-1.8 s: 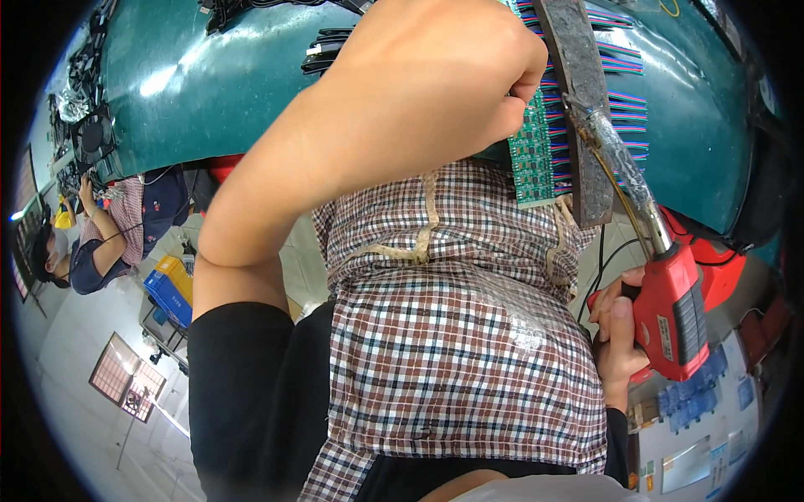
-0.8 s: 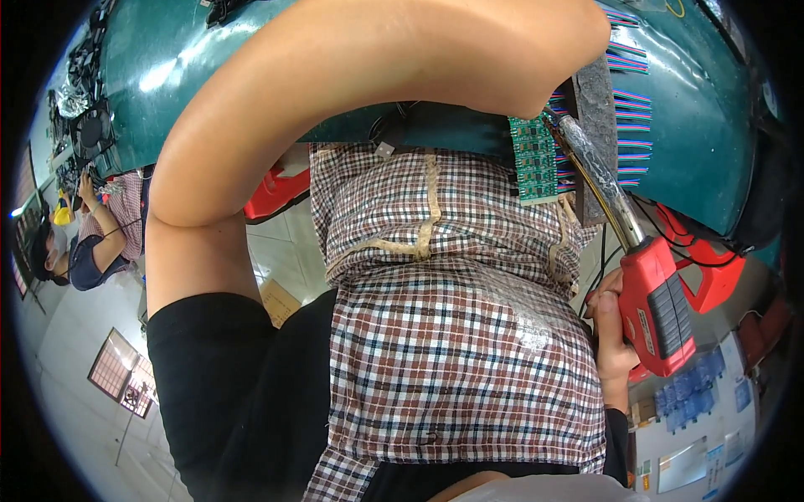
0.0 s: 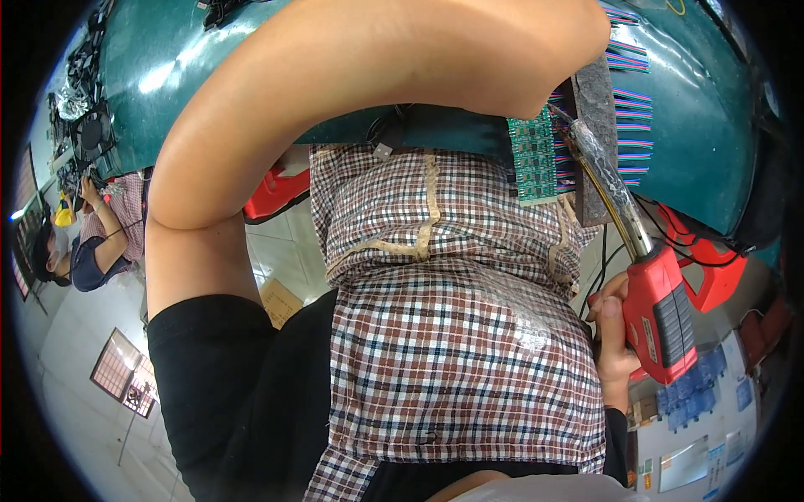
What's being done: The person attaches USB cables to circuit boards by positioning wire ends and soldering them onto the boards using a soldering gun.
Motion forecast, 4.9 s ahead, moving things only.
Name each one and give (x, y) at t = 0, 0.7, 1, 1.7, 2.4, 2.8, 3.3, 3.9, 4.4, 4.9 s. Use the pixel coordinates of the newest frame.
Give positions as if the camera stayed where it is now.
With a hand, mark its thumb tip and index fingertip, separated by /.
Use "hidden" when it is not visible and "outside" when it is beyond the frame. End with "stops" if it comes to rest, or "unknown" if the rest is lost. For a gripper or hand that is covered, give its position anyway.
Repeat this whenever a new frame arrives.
red soldering gun: (655, 279) (695, 294) (705, 289) (706, 279) (692, 291) (659, 280) (654, 270) (660, 280) (653, 278) (650, 276)
bundled black USB cable: (387, 128) (384, 151) (373, 138) (349, 107) stops
bundled black USB cable: hidden hidden hidden outside (511, 119) (517, 108) (521, 107) hidden hidden hidden
left hand: (524, 54)/(517, 33) (508, 67)/(509, 58) (469, 115)/(461, 104) outside (512, 118)/(508, 113) (513, 109)/(508, 106) (511, 108)/(504, 107) (506, 108)/(500, 106) (517, 115)/(505, 110) (517, 113)/(505, 113)
right hand: (602, 298)/(611, 298) (642, 298)/(641, 297) (656, 292)/(654, 287) (653, 284)/(654, 266) (637, 293)/(636, 291) (603, 294)/(612, 284) (599, 291)/(609, 287) (602, 296)/(612, 290) stops

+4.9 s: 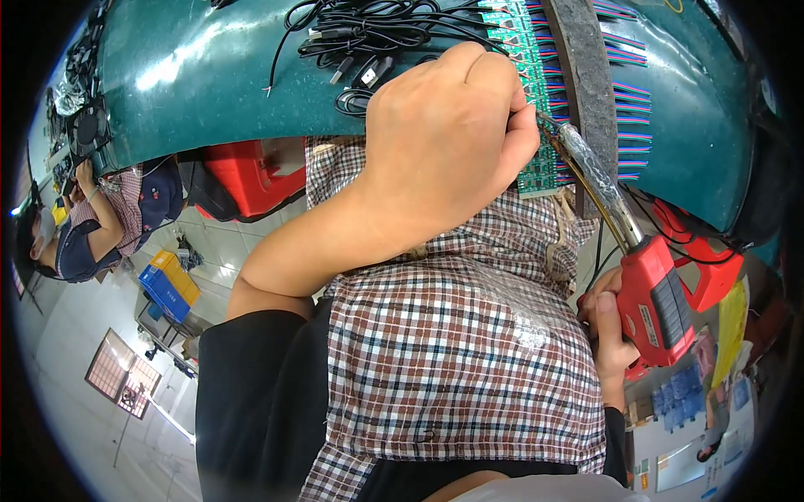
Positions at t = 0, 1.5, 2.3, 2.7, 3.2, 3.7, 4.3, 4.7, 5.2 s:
red soldering gun: (648, 271) (679, 280) (655, 281) (648, 274) (649, 271) (656, 279) (645, 280) stops
bundled black USB cable: (313, 9) (213, 10) (498, 117) hidden hidden hidden hidden hidden hidden
left hand: (513, 106)/(502, 105) (97, 72)/(117, 40) (509, 114)/(514, 110) (509, 112)/(509, 111) (512, 113)/(512, 113) (507, 116)/(503, 113) (512, 120)/(507, 118) stops
right hand: (595, 293)/(605, 288) (625, 293)/(624, 298) (600, 298)/(607, 287) (593, 297)/(601, 289) (595, 294)/(605, 290) (600, 303)/(608, 293) (593, 303)/(602, 293) stops

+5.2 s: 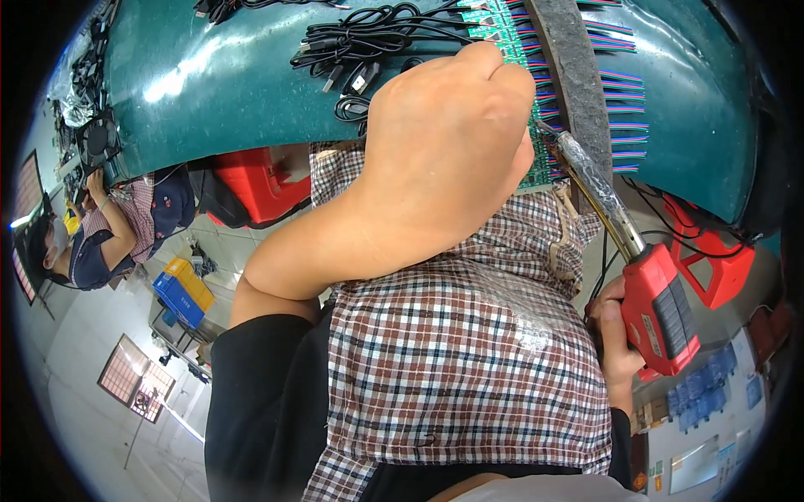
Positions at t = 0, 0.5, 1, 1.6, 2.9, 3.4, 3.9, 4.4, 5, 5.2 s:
red soldering gun: (652, 280) (679, 283) (690, 274) (695, 274) (703, 218) (660, 288) (647, 276) (661, 287) (647, 288) (646, 287)
bundled black USB cable: hidden hidden outside hidden (493, 148) (504, 131) hidden hidden hidden hidden
left hand: (506, 120)/(501, 119) (505, 125)/(505, 122) outside unknown
right hand: (602, 304)/(607, 294) (622, 297)/(631, 286) (640, 283)/(644, 273) (638, 283)/(643, 267) (594, 242)/(619, 210) (603, 307)/(617, 284) (597, 299)/(604, 291) (607, 306)/(614, 302) (596, 313)/(604, 301) (593, 310)/(602, 303)

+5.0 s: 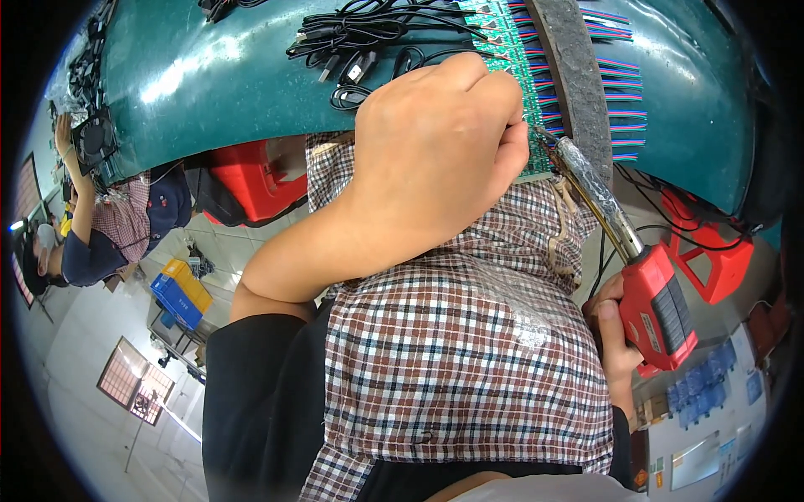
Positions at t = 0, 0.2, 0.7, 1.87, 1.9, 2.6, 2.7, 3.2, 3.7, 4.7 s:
red soldering gun: (649, 279) (648, 277) (653, 280) (685, 282) (690, 280) (752, 204) (760, 187) hidden (756, 332) (700, 145)
bundled black USB cable: hidden hidden hidden hidden hidden hidden hidden hidden outside (503, 187)
left hand: (503, 121)/(497, 123) (503, 118)/(497, 120) (505, 118)/(498, 120) (519, 121)/(514, 125) (518, 121)/(514, 125) outside outside unknown
right hand: (598, 305)/(606, 292) (595, 303)/(604, 295) (599, 301)/(607, 298) (628, 294)/(629, 296) (638, 291)/(637, 293) (702, 219)/(694, 222) (712, 207)/(703, 211) (739, 186)/(732, 188) (706, 311)/(712, 293) (561, 181)/(620, 139)

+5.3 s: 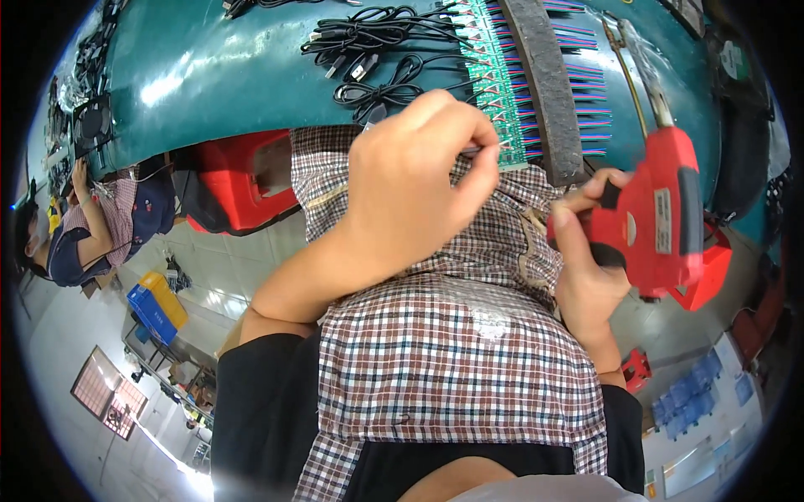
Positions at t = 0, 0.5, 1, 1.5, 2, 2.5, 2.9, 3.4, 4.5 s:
red soldering gun: (663, 182) (629, 267) (620, 266) (633, 278) (626, 279) (633, 282) (624, 274) (654, 273) (715, 98)
bundled black USB cable: (475, 149) (474, 131) (484, 132) hidden hidden hidden hidden hidden hidden
left hand: (485, 149)/(487, 143) (474, 128)/(474, 125) (477, 128)/(477, 126) (476, 127)/(477, 124) (484, 130)/(480, 125) (484, 127)/(481, 122) (488, 127)/(483, 123) (484, 128)/(480, 123) (416, 11)/(410, 0)
right hand: (554, 214)/(600, 173) (578, 291)/(590, 268) (572, 289)/(578, 291) (578, 297)/(586, 290) (575, 302)/(581, 290) (577, 300)/(584, 295) (578, 298)/(584, 295) (609, 286)/(612, 264) (711, 113)/(698, 93)

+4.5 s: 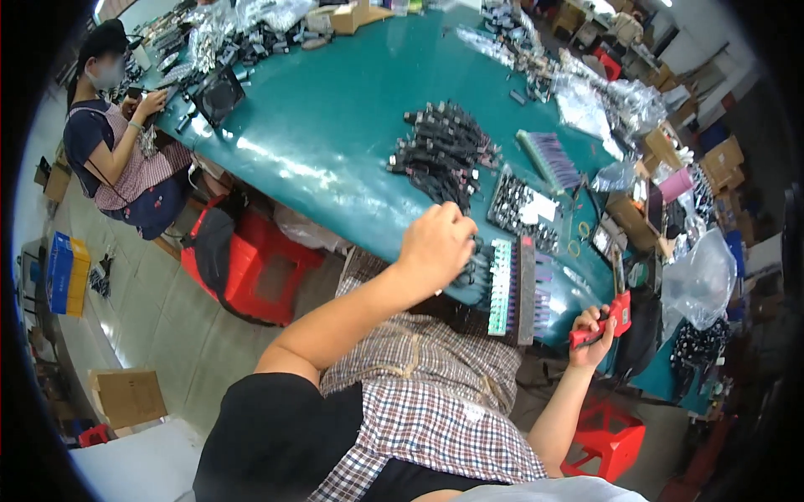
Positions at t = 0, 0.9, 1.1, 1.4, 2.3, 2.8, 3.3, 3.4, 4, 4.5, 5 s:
red soldering gun: (618, 309) (615, 306) (616, 305) (616, 303) (617, 308) (615, 314) (614, 317) (617, 322) (591, 330) (584, 343) (582, 341)
bundled black USB cable: hidden hidden hidden hidden (460, 192) (458, 272) (475, 319) (478, 326) (492, 337) (487, 354) (480, 356)
left hand: (471, 243)/(472, 235) (454, 179)/(454, 174) (457, 177)/(455, 175) (461, 172)/(457, 165) (477, 152)/(477, 161) (473, 252)/(469, 259) (492, 300)/(490, 308) (495, 317)/(493, 325) (510, 339)/(509, 346) (498, 357)/(499, 359) (504, 357)/(502, 351)
right hand: (614, 319)/(607, 309) (609, 316)/(603, 306) (609, 314)/(603, 305) (610, 312)/(603, 304) (611, 319)/(603, 311) (608, 326)/(602, 316) (600, 331)/(598, 322) (597, 337)/(598, 326) (528, 348)/(555, 327) (520, 358)/(551, 338) (516, 356)/(548, 338)

